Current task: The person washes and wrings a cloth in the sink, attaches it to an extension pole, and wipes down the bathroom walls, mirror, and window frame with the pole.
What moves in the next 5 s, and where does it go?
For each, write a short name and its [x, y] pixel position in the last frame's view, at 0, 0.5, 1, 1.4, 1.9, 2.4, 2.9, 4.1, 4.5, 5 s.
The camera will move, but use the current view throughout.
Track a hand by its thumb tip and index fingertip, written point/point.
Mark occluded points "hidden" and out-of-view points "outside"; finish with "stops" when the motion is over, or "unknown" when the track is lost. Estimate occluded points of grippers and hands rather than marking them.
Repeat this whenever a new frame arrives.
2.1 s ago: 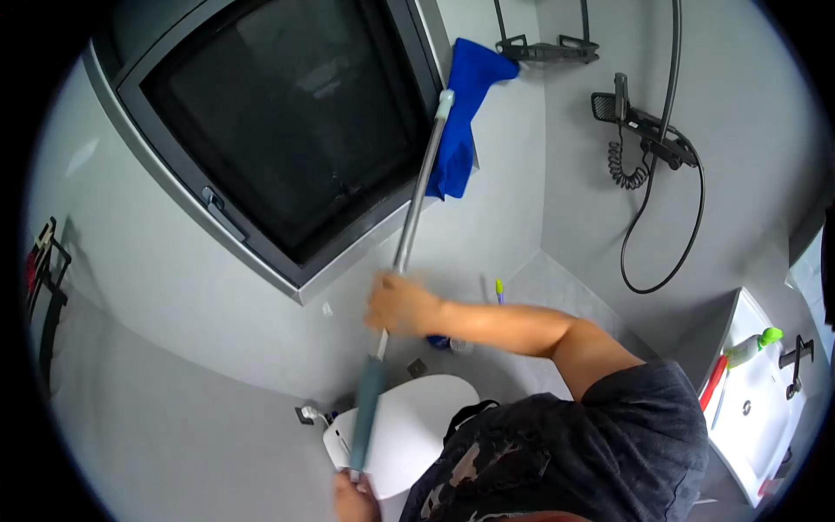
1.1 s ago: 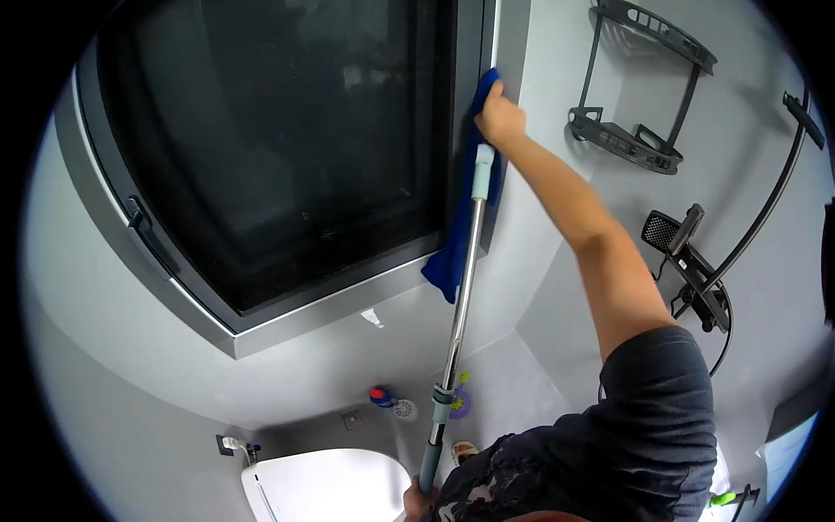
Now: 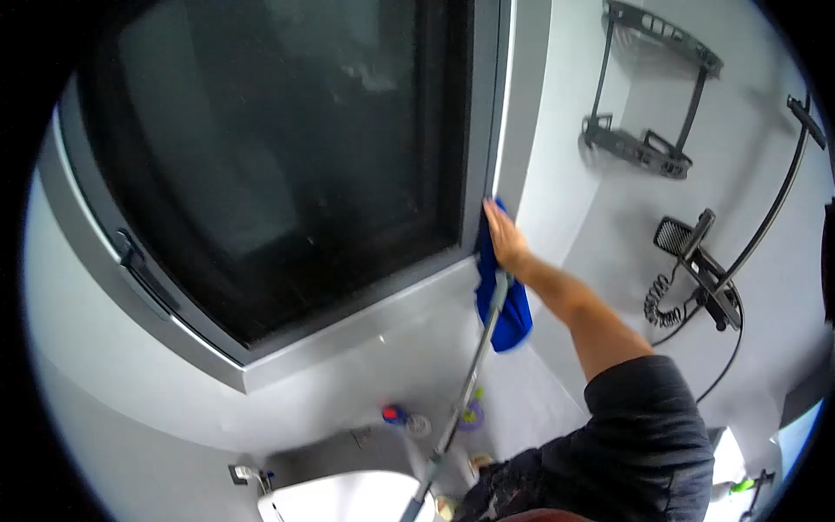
telescopic metal pole with teal grip: hidden hidden hidden [508, 235] [531, 86] [525, 273] [471, 425] [59, 180] hidden [213, 438]
blue cloth: hidden hidden hidden outside outside [554, 9] [577, 100] hidden hidden [110, 265]

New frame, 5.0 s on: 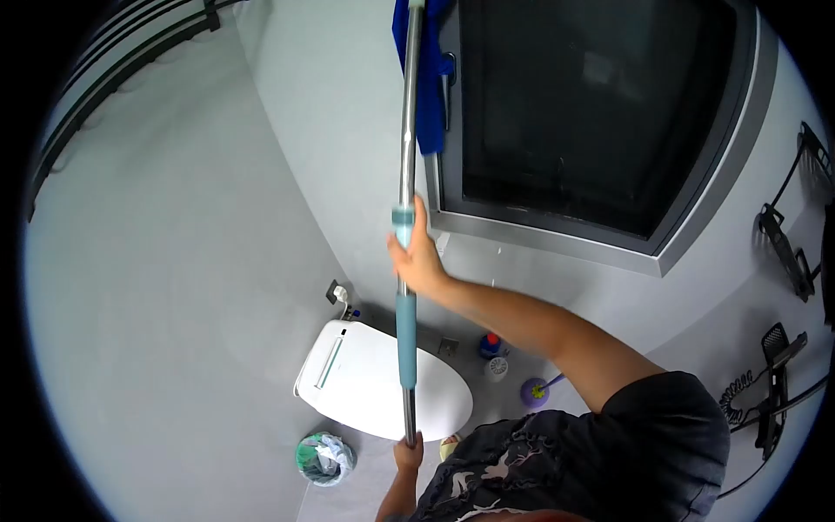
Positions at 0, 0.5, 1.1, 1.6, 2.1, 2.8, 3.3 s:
telescopic metal pole with teal grip: [404, 224] [421, 335] [423, 387] [398, 369] [397, 433] [421, 416] [498, 391]
blue cloth: [425, 65] [428, 163] [441, 195] [444, 196] [420, 204] [465, 241] [606, 281]
left hand: [421, 433]/[416, 446] [429, 500]/[421, 509] [421, 514]/[414, 521] [402, 429]/[393, 436] [404, 488]/[398, 487] [428, 489]/[424, 487] [397, 469]/[400, 468]
right hand: [390, 237]/[418, 194] [404, 344]/[426, 309] [412, 350]/[418, 335] [413, 286]/[414, 293] [434, 237]/[444, 228] [488, 249]/[488, 226] [642, 273]/[639, 257]

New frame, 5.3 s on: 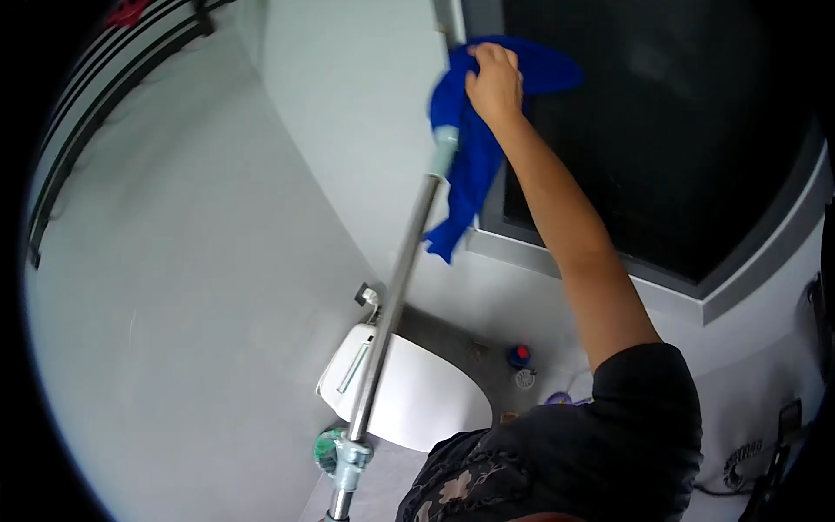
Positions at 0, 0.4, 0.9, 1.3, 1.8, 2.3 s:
telescopic metal pole with teal grip: [351, 457] [366, 466] [351, 465] [383, 449] [396, 457] [417, 481]
blue cloth: [472, 130] [467, 169] [463, 160] [469, 173] [485, 176] [567, 337]
left hand: outside outside outside outside outside outside/[358, 518]
right hand: [470, 74]/[468, 58] [475, 115]/[487, 78] [491, 90]/[505, 75] [483, 141]/[475, 141] [566, 36]/[570, 27] [626, 352]/[636, 335]

